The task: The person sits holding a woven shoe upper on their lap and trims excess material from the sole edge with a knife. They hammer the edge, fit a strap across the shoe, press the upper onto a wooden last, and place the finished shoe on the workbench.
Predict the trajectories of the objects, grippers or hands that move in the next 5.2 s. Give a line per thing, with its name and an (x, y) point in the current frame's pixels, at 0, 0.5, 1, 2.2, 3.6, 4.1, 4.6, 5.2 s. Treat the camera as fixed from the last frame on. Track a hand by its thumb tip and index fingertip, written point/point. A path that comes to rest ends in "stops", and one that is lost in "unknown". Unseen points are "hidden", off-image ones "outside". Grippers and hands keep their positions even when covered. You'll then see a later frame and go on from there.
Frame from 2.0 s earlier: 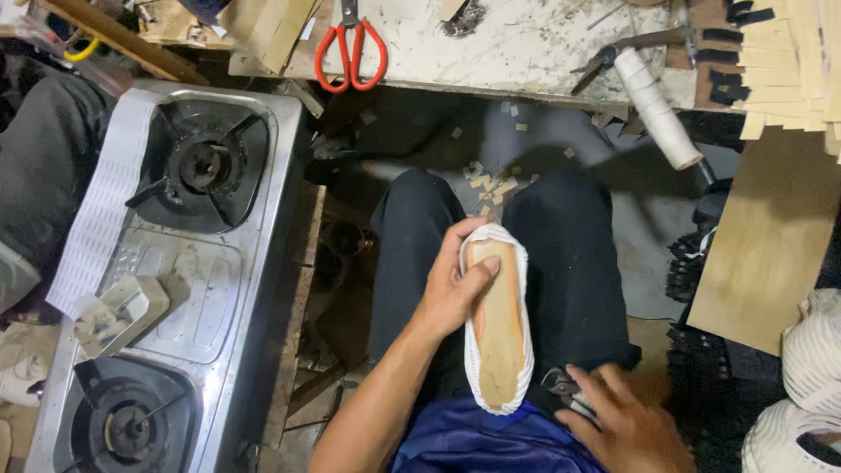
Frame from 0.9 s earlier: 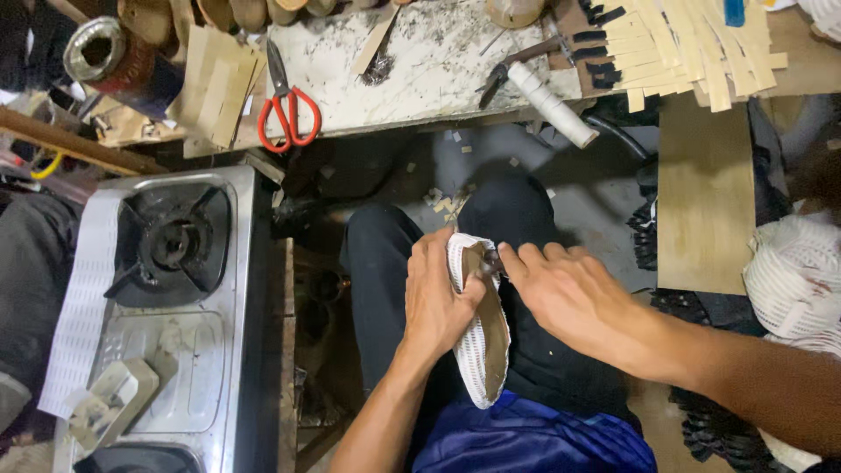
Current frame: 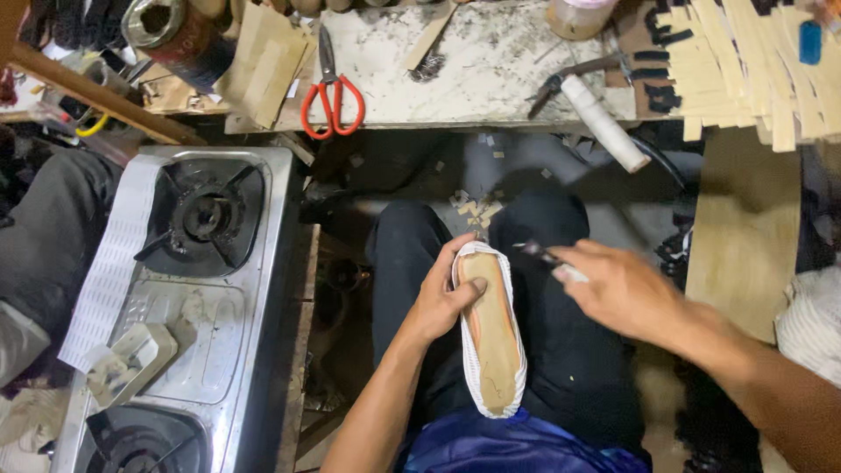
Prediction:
white woven shoe on wooden last: (490, 330) (477, 324) (469, 323) (480, 332) (507, 306) (485, 319) (497, 312) (478, 320)
metal pincers with white-wrapped handles: (552, 263) (468, 83) (509, 253) (520, 297) (548, 303) (528, 318) (554, 317) (515, 299)
left hand: (484, 284)/(477, 236) (474, 274)/(461, 231) (472, 275)/(448, 229) (475, 285)/(476, 244) (521, 323)/(510, 256) (497, 323)/(484, 264) (504, 325)/(496, 268) (472, 290)/(471, 254)
right hand: (565, 279)/(551, 255) (485, 97)/(480, 92) (513, 262)/(500, 253) (518, 314)/(504, 299) (581, 342)/(552, 293) (553, 344)/(524, 296) (564, 342)/(553, 308) (509, 314)/(506, 303)

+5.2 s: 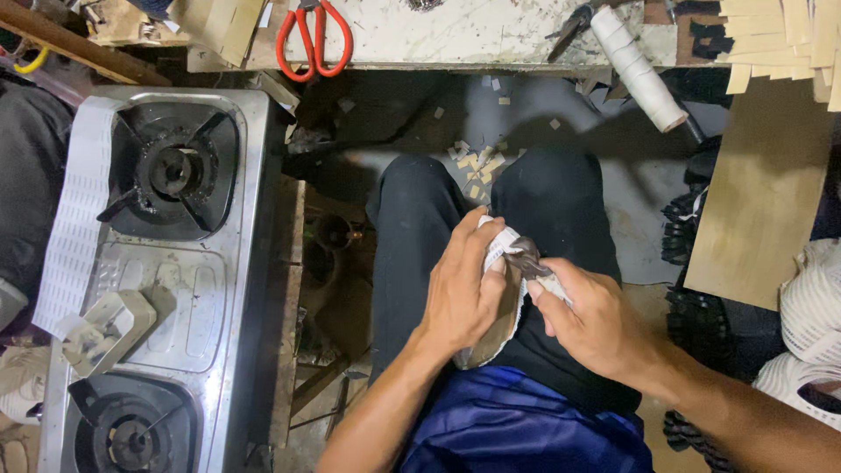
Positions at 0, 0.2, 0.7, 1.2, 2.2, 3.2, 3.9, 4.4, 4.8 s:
white woven shoe on wooden last: (498, 297) (496, 300) (481, 294) (491, 301) (498, 298) (495, 317) (483, 312) (518, 276) (473, 213)
metal pincers with white-wrapped handles: (540, 273) (532, 264) (527, 268) (538, 273) (543, 260) (526, 295) (520, 292) (571, 286) (532, 291)
left hand: (493, 264)/(494, 223) (485, 257)/(488, 217) (466, 248)/(474, 214) (500, 266)/(496, 217) (514, 271)/(505, 222) (495, 267)/(495, 256) (471, 257)/(468, 247) (515, 326)/(483, 249) (435, 268)/(435, 216)
right hand: (533, 290)/(530, 277) (526, 280)/(525, 278) (514, 288)/(514, 254) (545, 291)/(531, 273) (551, 280)/(541, 258) (534, 317)/(550, 314) (530, 321)/(535, 311) (571, 312)/(560, 314) (532, 308)/(517, 301)

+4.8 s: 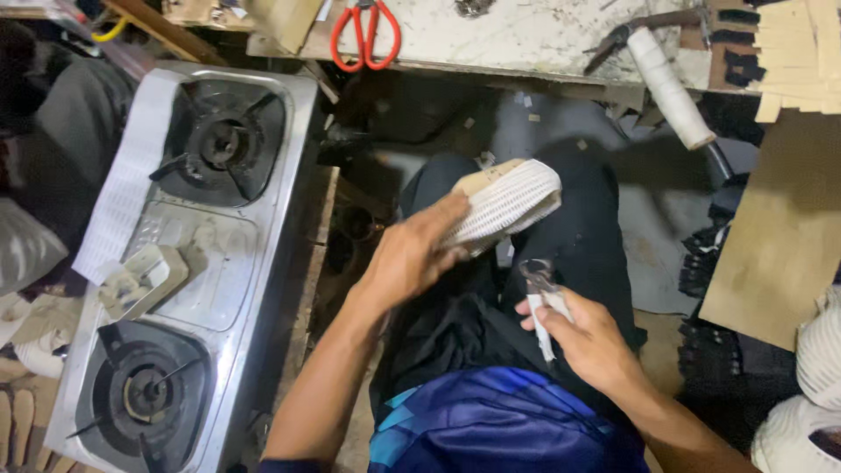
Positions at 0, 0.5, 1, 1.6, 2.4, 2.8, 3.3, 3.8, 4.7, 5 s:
white woven shoe on wooden last: (497, 210) (506, 217) (517, 217) (524, 216) (531, 208) (527, 208) (511, 206) (507, 205) (517, 222) (519, 222)
metal pincers with white-wrapped handles: (544, 296) (517, 268) (519, 265) (560, 251) (564, 236) (567, 240) (557, 264) (527, 267) (532, 294) (515, 289)
left hand: (454, 259)/(460, 209) (473, 260)/(476, 217) (489, 244)/(513, 210) (515, 241)/(542, 202) (521, 228)/(538, 184) (491, 248)/(524, 193) (471, 254)/(475, 193) (469, 249)/(477, 187) (462, 254)/(440, 227) (472, 265)/(486, 226)
right hand: (543, 312)/(529, 305) (525, 290)/(509, 253) (534, 288)/(524, 245) (569, 277)/(565, 242) (572, 254)/(585, 251) (566, 256)/(572, 244) (527, 262)/(537, 250) (523, 277)/(531, 275) (526, 307)/(518, 309) (508, 304)/(501, 292)

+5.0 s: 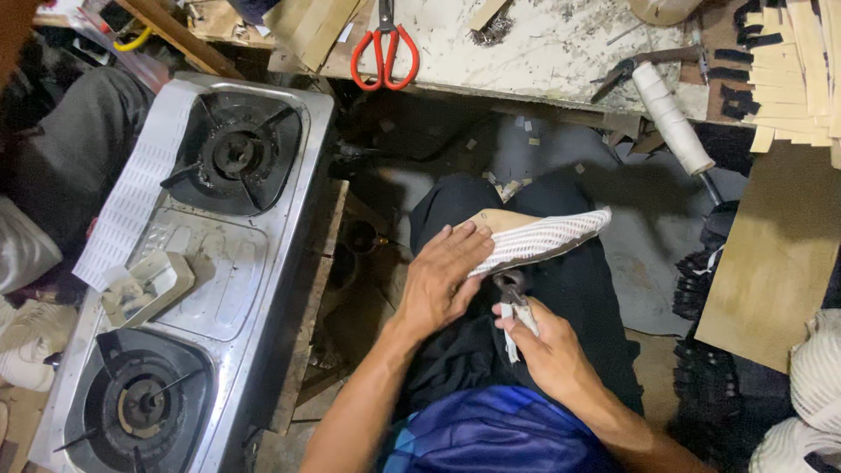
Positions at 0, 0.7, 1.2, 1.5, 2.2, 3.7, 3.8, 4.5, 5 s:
white woven shoe on wooden last: (523, 240) (520, 246) (532, 245) (534, 249) (543, 244) (553, 239) (552, 235) (560, 231) (542, 222)
metal pincers with white-wrapped handles: (515, 306) (524, 299) (523, 301) (542, 306) (551, 285) (643, 298) (577, 267) (596, 245) (557, 265)
left hand: (476, 281)/(491, 243) (482, 292)/(495, 257) (506, 272)/(518, 233) (506, 285)/(527, 244) (523, 268)/(536, 228) (546, 251)/(559, 209) (542, 248)/(558, 205) (507, 249)/(509, 210) (468, 245)/(477, 239)
right hand: (509, 320)/(501, 309) (518, 309)/(519, 295) (528, 321)/(530, 293) (536, 320)/(525, 303) (565, 314)/(571, 279) (603, 282)/(601, 275) (575, 277)/(582, 280) (587, 256)/(591, 254) (559, 293)/(558, 281)

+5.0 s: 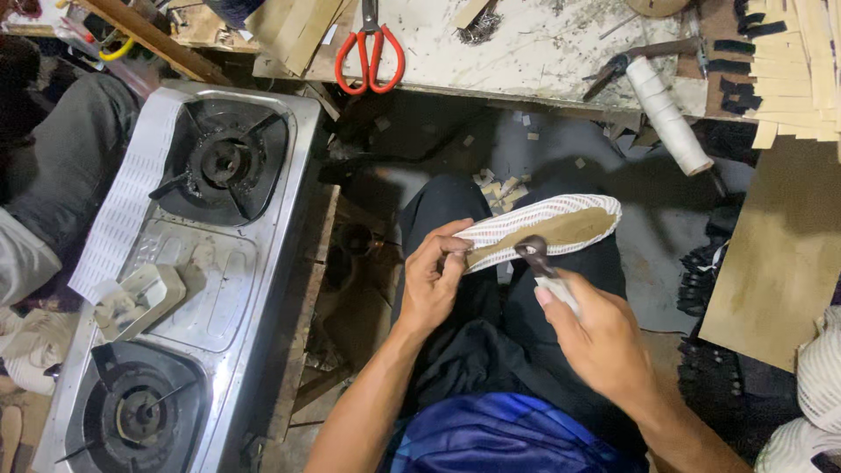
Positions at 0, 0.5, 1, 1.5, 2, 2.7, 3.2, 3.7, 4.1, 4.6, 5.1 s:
white woven shoe on wooden last: (532, 229) (535, 228) (515, 322) (549, 324) (552, 332) (550, 337) (547, 336) (544, 338) (552, 347) (536, 339) (530, 327)
metal pincers with white-wrapped handles: (547, 273) (558, 290) (569, 299) (597, 317) (597, 304) (597, 310) (607, 321) (587, 313) (606, 322) (572, 315) (576, 307)
left hand: (456, 252)/(466, 247) (456, 250)/(466, 242) (494, 297)/(492, 244) (562, 288)/(564, 228) (566, 303)/(586, 237) (569, 297)/(584, 244) (564, 295)/(579, 241) (563, 292)/(582, 249) (572, 299)/(589, 265) (541, 284)/(553, 263) (527, 233)/(545, 244)
right hand: (548, 303)/(548, 290) (531, 286)/(534, 278) (564, 318)/(552, 302) (591, 337)/(578, 318) (628, 350)/(612, 283) (607, 348)/(606, 286) (600, 338)/(604, 306) (587, 341)/(599, 286) (607, 351)/(609, 303) (579, 346)/(583, 302) (568, 324)/(578, 322)

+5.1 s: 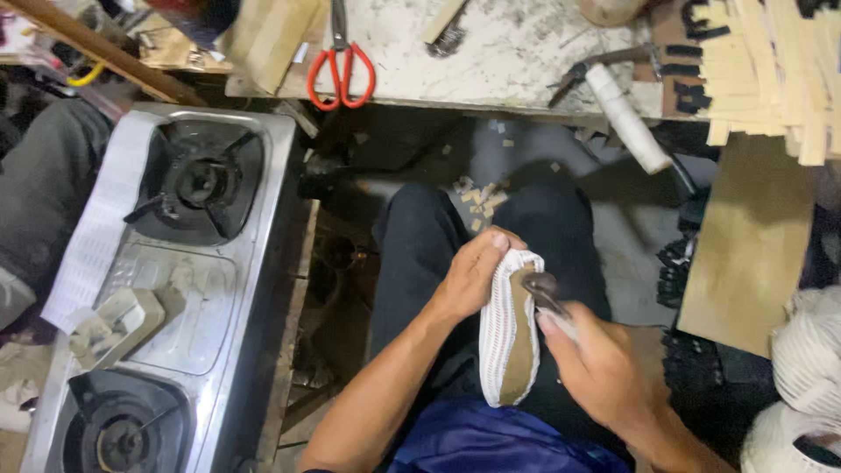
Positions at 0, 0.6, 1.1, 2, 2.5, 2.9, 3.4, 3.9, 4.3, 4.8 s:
white woven shoe on wooden last: (510, 327) (477, 302) (447, 263) (451, 271) (456, 280) (450, 283) (450, 272) (442, 278) stops
metal pincers with white-wrapped handles: (551, 305) (513, 296) (494, 281) (468, 288) (465, 301) (445, 306) (448, 311) (450, 326) (455, 329) (458, 326)
left hand: (502, 236)/(520, 247) (447, 227)/(465, 231) (436, 261)/(433, 228) (434, 272)/(429, 236) (436, 287)/(437, 255) (408, 291)/(415, 267) (415, 298)/(419, 270) (421, 302)/(425, 279) (425, 306)/(425, 285) (426, 309)/(424, 291)
right hand: (544, 322)/(553, 319) (507, 313)/(519, 312) (487, 289)/(479, 281) (474, 311)/(467, 260) (476, 328)/(469, 274) (462, 330)/(449, 281) (464, 346)/(451, 285) (459, 354)/(454, 301) (458, 352)/(454, 310) (462, 347)/(454, 317)

